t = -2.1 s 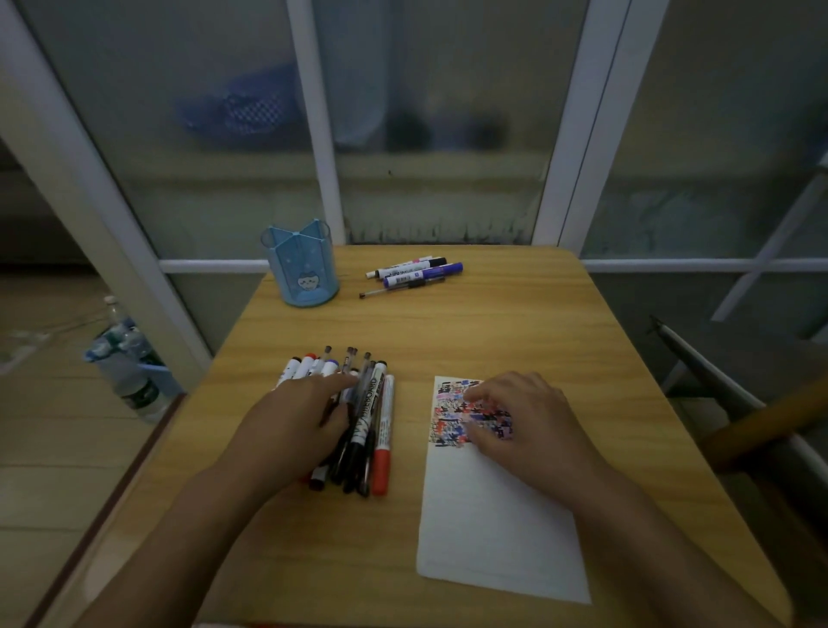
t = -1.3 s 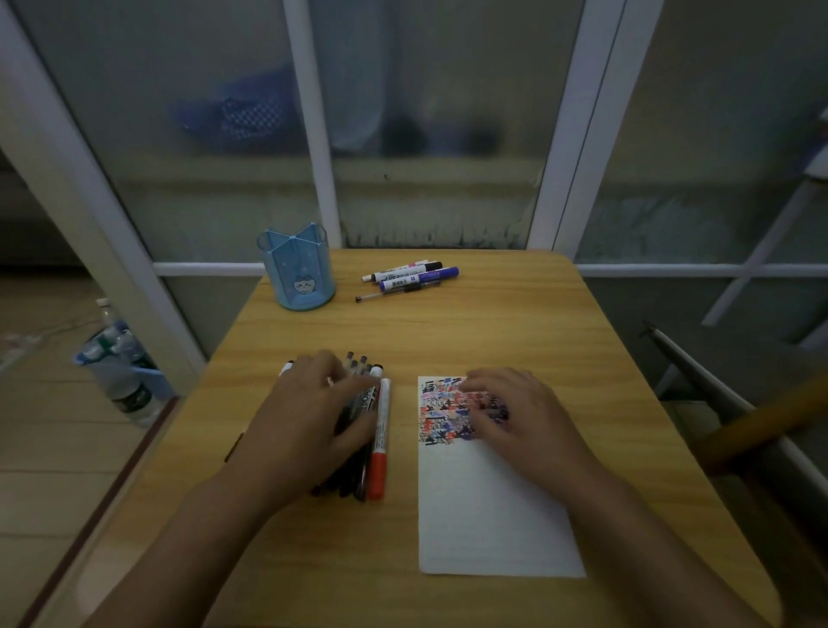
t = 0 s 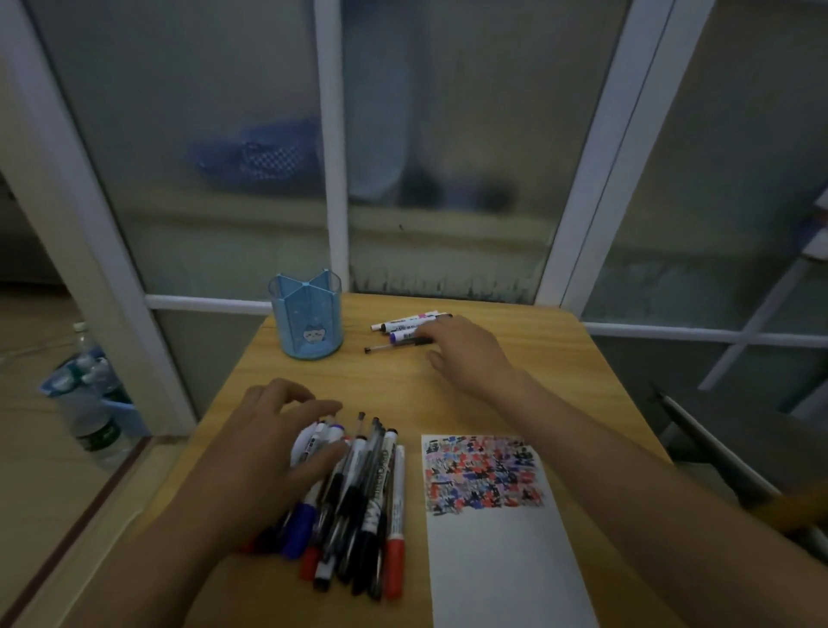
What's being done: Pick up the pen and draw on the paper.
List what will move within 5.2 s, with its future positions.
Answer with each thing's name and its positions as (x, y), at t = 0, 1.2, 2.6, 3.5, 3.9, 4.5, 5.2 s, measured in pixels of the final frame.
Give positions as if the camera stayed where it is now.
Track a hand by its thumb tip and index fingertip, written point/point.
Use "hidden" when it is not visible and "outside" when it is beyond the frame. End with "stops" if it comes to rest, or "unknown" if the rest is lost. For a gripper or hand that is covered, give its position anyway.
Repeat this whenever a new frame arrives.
white marker with blue cap: (414, 334) (417, 287) (402, 300) (559, 454) (538, 451) (549, 442) (550, 478)
slim white pen with pink band: hidden (393, 295) (424, 331) stops
left hand: (350, 439)/(350, 394) (323, 416)/(335, 390) (317, 406)/(328, 384) (544, 506)/(547, 490) (524, 470)/(517, 483) (533, 475)/(520, 440) (478, 543)/(454, 453)
right hand: (431, 349)/(416, 328) (409, 292)/(404, 285) (388, 310)/(394, 315) (551, 432)/(514, 446) (512, 444)/(510, 465) (549, 426)/(533, 441) (514, 494)/(513, 486)

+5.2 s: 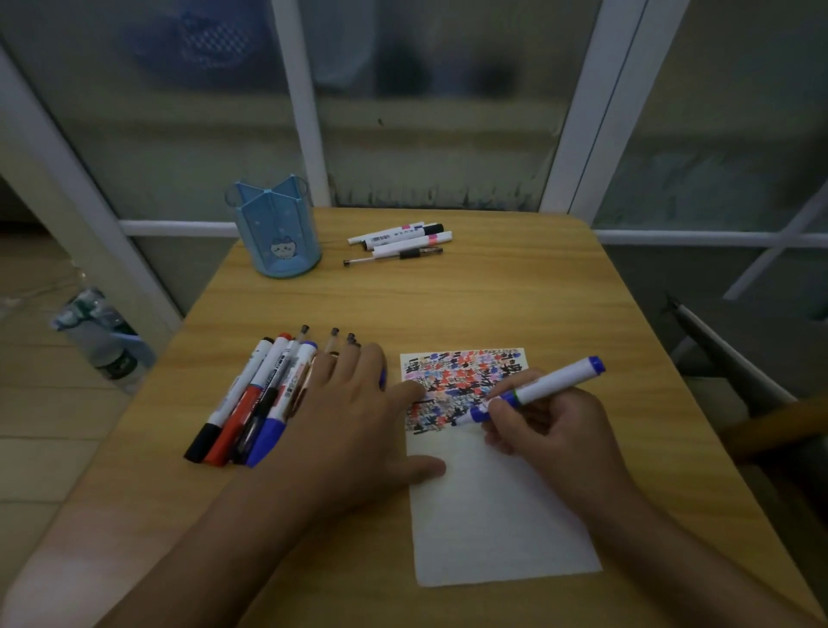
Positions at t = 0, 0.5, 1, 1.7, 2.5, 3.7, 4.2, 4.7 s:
white marker with blue cap: (533, 390) (525, 392) (521, 395) (527, 395) (528, 394) (511, 364) (498, 373) (495, 371)
left hand: (450, 455)/(431, 367) (451, 456)/(431, 369) (451, 458)/(430, 370) (452, 457)/(432, 371) (454, 456)/(433, 372) (428, 392)/(451, 285) (431, 395)/(460, 301) (439, 380)/(438, 360)
right hand: (493, 406)/(491, 398) (486, 408)/(484, 399) (481, 409)/(480, 403) (483, 409)/(484, 402) (486, 413)/(484, 405) (516, 363)/(505, 357) (497, 374)/(493, 369) (497, 377)/(492, 367)

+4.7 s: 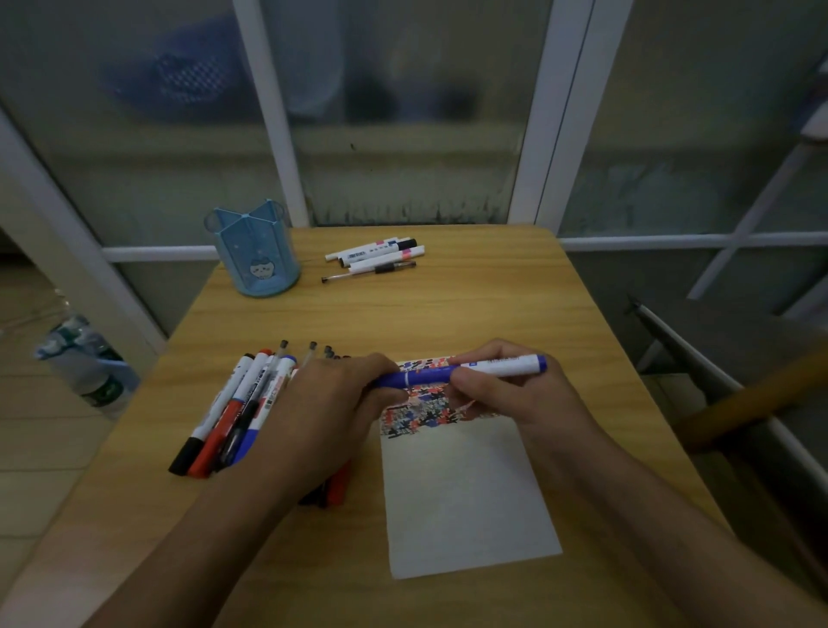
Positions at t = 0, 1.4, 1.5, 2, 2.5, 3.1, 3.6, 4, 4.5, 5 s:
white marker with blue cap: (459, 373) outside outside (35, 553) hidden hidden hidden hidden hidden hidden
clear gel pen with black grip: (370, 272) (370, 272) (370, 272) (370, 272) (370, 272) (370, 272) (349, 276) (356, 283) (435, 286) (490, 387)
left hand: (406, 383)/(406, 365) outside outside (37, 434)/(18, 418) (251, 382)/(257, 345) (322, 364)/(329, 313) (262, 366)/(274, 315) (257, 375)/(273, 324) (306, 369)/(323, 328) (447, 412)/(460, 407)
right hand: (458, 377)/(454, 369) (64, 416)/(61, 396) (46, 422)/(42, 406) (99, 393)/(85, 391) (393, 383)/(378, 378) (373, 290)/(365, 272) (337, 268)/(337, 261) (346, 280)/(343, 277) (429, 245)/(426, 249) (449, 366)/(464, 381)

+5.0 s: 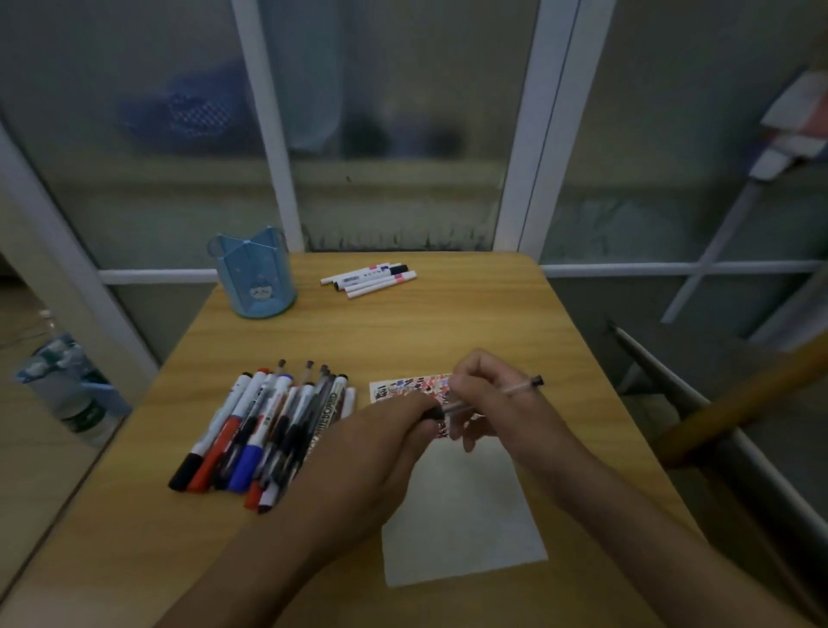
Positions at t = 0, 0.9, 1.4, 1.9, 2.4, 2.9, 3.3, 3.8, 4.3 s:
clear gel pen with black grip: (479, 400) (519, 378) (480, 411) (478, 411) (477, 414) (477, 415) (474, 416) (476, 411) (479, 411)
left hand: (440, 422)/(452, 419) (412, 461)/(394, 376) (417, 475)/(401, 394) stops
right hand: (441, 380)/(455, 395) (471, 396)/(463, 399) (434, 437)/(425, 428) stops

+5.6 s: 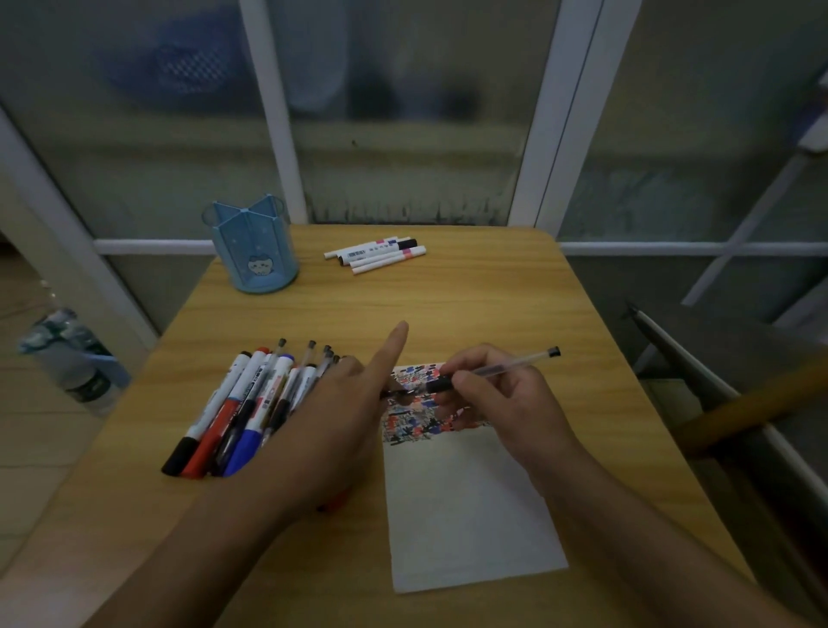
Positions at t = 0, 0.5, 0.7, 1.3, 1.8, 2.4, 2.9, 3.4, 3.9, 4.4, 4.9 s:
clear gel pen with black grip: (485, 372) (472, 382) (474, 380) (458, 373) (401, 385) (364, 401) (363, 400) (364, 434) stops
left hand: (394, 389)/(394, 300) (401, 407)/(423, 320) (400, 393)/(406, 386) (412, 411)/(405, 411) (418, 418)/(425, 337) (398, 415)/(391, 421) (401, 422)/(401, 410) (346, 386)/(350, 365) (288, 345)/(298, 321) stops
right hand: (453, 376)/(443, 375) (440, 386)/(434, 384) (448, 382)/(442, 382) (437, 380)/(431, 386) (404, 380)/(413, 418) (425, 393)/(427, 419) (426, 392)/(428, 415) (432, 332)/(424, 307) (392, 262)/(373, 256) (386, 268)/(377, 259) (388, 273)/(384, 272)

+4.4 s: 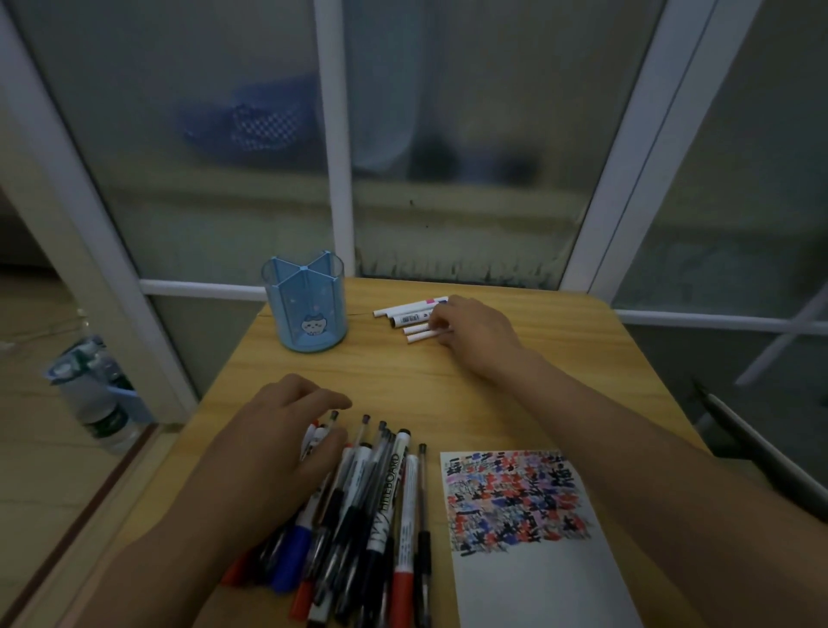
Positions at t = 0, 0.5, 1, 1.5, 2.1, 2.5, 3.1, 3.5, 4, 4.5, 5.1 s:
slim white pen with pink band: (432, 333) (446, 342) (525, 416) (594, 507) (610, 483) (619, 526) (664, 487) (631, 515) (587, 524) (596, 524) (587, 532)
left hand: (347, 423)/(358, 393) (348, 425)/(362, 397) (486, 486)/(494, 429) (563, 530)/(550, 540) (522, 546)/(499, 453) (516, 601)/(487, 477) (517, 603)/(488, 480) (522, 603)/(489, 478) (521, 602)/(486, 482) stops
right hand: (440, 332)/(430, 322) (443, 338)/(439, 336) (521, 406)/(508, 407) (557, 471)/(558, 528) (600, 450)/(551, 482) (561, 532)/(561, 533) (603, 489)/(596, 493) (576, 523)/(571, 521) (540, 544)/(537, 545) (544, 539)/(544, 540) (538, 548)/(538, 551)

